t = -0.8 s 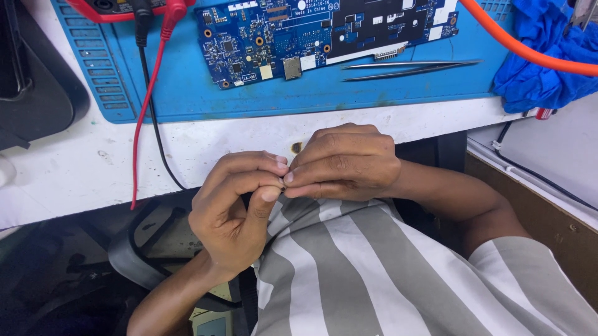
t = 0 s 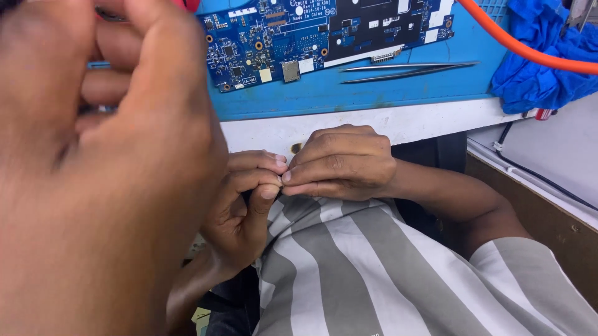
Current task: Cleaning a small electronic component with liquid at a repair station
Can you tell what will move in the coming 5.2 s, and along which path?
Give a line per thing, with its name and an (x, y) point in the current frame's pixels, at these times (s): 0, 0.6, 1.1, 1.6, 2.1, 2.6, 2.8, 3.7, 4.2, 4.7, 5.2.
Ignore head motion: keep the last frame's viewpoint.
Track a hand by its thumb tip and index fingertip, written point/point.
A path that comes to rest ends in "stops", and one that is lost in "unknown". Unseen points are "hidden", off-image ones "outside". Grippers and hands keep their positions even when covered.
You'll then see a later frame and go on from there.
tiny electronic component: (281, 182) (279, 186) (281, 190) (278, 185) (290, 169) (296, 40) (291, 39) hidden hidden hidden hidden
left hand: (274, 182)/(282, 181) (269, 185)/(279, 184) outside (144, 77)/(162, 59) (267, 192)/(276, 181) (266, 194)/(275, 185) (264, 196)/(274, 185) (266, 209)/(270, 186) (291, 152)/(270, 170) (292, 163)/(269, 172) (293, 167)/(272, 174)
right hand: (286, 192)/(280, 186) (289, 195)/(284, 182) (288, 191)/(282, 181) (287, 187)/(278, 177) (294, 173)/(293, 164) (296, 39)/(301, 25) (294, 41)/(293, 21) (348, 176)/(340, 158) (339, 191)/(352, 171) (338, 191)/(369, 168) (332, 195)/(365, 175)

